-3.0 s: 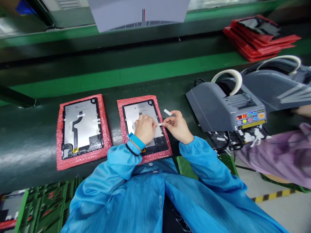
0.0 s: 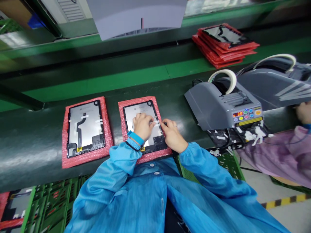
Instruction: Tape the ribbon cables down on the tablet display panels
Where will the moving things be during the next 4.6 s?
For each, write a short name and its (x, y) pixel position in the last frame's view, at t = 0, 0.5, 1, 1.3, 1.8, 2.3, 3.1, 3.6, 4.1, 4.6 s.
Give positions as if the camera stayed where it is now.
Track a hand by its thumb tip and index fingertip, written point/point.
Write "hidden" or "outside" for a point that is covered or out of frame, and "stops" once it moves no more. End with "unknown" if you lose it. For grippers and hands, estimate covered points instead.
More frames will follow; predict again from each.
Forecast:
tablet display panel on red bubble wrap: (144, 127) (144, 129) (144, 130) (127, 129) (88, 131) stops
white tape strip: hidden hidden hidden hidden hidden (241, 131) (141, 118) (140, 119) (142, 118) hidden
left hand: (154, 123)/(153, 122) (131, 126)/(130, 122) (124, 131)/(124, 132) (104, 132)/(104, 132) (67, 135)/(68, 136) (115, 126)/(117, 121) (139, 129)/(143, 123) (140, 129)/(143, 122) (142, 132)/(142, 123) (152, 129)/(150, 121)
right hand: (166, 129)/(158, 122) (165, 129)/(159, 122) (159, 116)/(158, 119) (134, 113)/(136, 110) (101, 121)/(103, 117) (244, 137)/(235, 141) (144, 116)/(144, 119) (142, 116)/(143, 119) (170, 119)/(170, 123) (246, 127)/(241, 131)

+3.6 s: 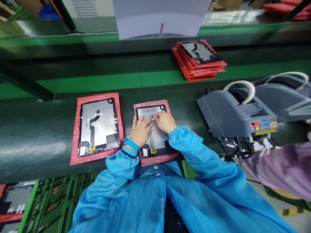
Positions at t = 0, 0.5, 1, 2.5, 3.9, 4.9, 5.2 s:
white tape strip: hidden hidden (251, 135) (203, 117) (175, 118) (169, 124) (168, 125)
white tape strip: hidden hidden hidden (193, 130) (173, 129) stops
left hand: (152, 130)/(155, 123) (154, 133)/(154, 123) (166, 130)/(164, 123) (181, 128)/(178, 131) (166, 128)/(164, 131) (164, 123)/(163, 126) (163, 123)/(162, 126)
right hand: (155, 117)/(154, 120) (184, 122)/(184, 126) (262, 136)/(255, 140) (194, 129)/(204, 122) (172, 129)/(176, 121) (173, 123)/(173, 124) (170, 122)/(170, 125)

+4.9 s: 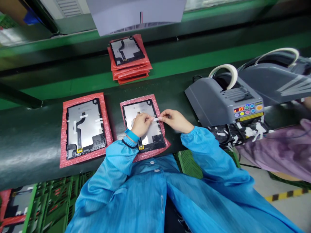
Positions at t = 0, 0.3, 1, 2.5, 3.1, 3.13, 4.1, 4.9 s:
tablet display panel on red bubble wrap: (144, 126) (144, 126) (144, 126) (141, 125) (86, 127) (86, 128) hidden hidden
thick stack of display panels in red bubble wrap: (128, 57) (128, 57) (128, 57) (128, 57) (128, 57) (128, 57) (56, 53) (97, 56)
white tape strip: (156, 119) (156, 120) (156, 121) (151, 114) hidden hidden hidden hidden
left hand: (151, 118)/(151, 121) (151, 118)/(150, 122) (152, 120)/(150, 123) (123, 131)/(124, 129) (70, 142)/(72, 139) (70, 142)/(72, 140) unknown
right hand: (159, 118)/(160, 118) (158, 117)/(158, 119) (158, 119)/(158, 121) (147, 124)/(144, 112) (100, 136)/(103, 121) (99, 136)/(103, 122) (85, 61)/(83, 66) (161, 115)/(164, 122)

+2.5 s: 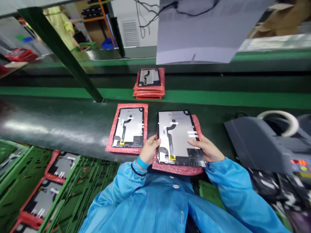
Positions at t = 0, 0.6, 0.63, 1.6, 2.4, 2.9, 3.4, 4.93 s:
tablet display panel on red bubble wrap: (179, 139) (129, 126) (129, 126) hidden hidden hidden hidden hidden
thick stack of display panels in red bubble wrap: (150, 82) (150, 82) (150, 82) (136, 85) (185, 122) (153, 113) stops
left hand: (162, 139)/(161, 138) (115, 133)/(116, 132) (115, 133)/(116, 132) unknown
right hand: (187, 140)/(183, 129) (139, 136)/(141, 125) (139, 137)/(141, 126) (142, 78)/(139, 82) (202, 137)/(202, 144) (143, 108)/(145, 106) (126, 115)/(128, 112) (117, 115)/(119, 115)

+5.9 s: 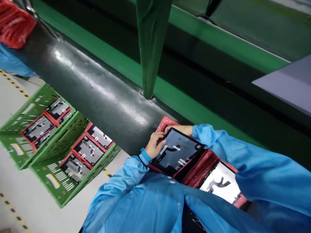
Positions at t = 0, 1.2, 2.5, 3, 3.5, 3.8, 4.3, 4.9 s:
small stack of display panels in red bubble wrap: (176, 152) (169, 148) (167, 164) (73, 140) (53, 125) (49, 110) (49, 108) hidden
left hand: (165, 141)/(164, 139) (162, 138)/(160, 131) (146, 178)/(149, 167) (60, 155)/(68, 149) (38, 134)/(44, 132) unknown
right hand: (168, 138)/(164, 134) (171, 128)/(173, 125) (166, 156)/(164, 142) (77, 126)/(81, 122) (57, 115)/(59, 116) (54, 106)/(57, 104) (66, 116)/(65, 118) (94, 132)/(90, 134)

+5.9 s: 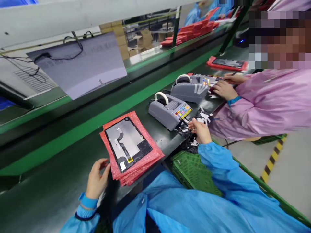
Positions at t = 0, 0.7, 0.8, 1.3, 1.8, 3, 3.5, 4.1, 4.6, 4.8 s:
white tape strip: (186, 121) (158, 128) (139, 129) (121, 133) (121, 133) (122, 130) (122, 130) hidden hidden hidden
white tape strip: hidden hidden hidden hidden hidden (189, 118) (195, 116) (149, 117) (139, 117) (138, 119)
white tape strip: hidden hidden hidden hidden hidden hidden (188, 118) (147, 130) (136, 130) (137, 130)
left hand: (111, 163)/(109, 159) (116, 148)/(119, 141) (121, 146)/(124, 137) (124, 150)/(126, 137) (123, 151)/(126, 136) (119, 137)/(121, 131) (125, 132)/(126, 127) (141, 133)/(140, 132) (135, 131)/(133, 135) (136, 131)/(134, 135)
right hand: (192, 118)/(190, 124) (160, 128)/(163, 131) (142, 129)/(147, 131) (123, 131)/(127, 132) (123, 132)/(127, 132) (189, 117)/(190, 121) (187, 116)/(195, 117) (149, 130)/(153, 120) (137, 128)/(142, 119) (136, 129)/(141, 121)

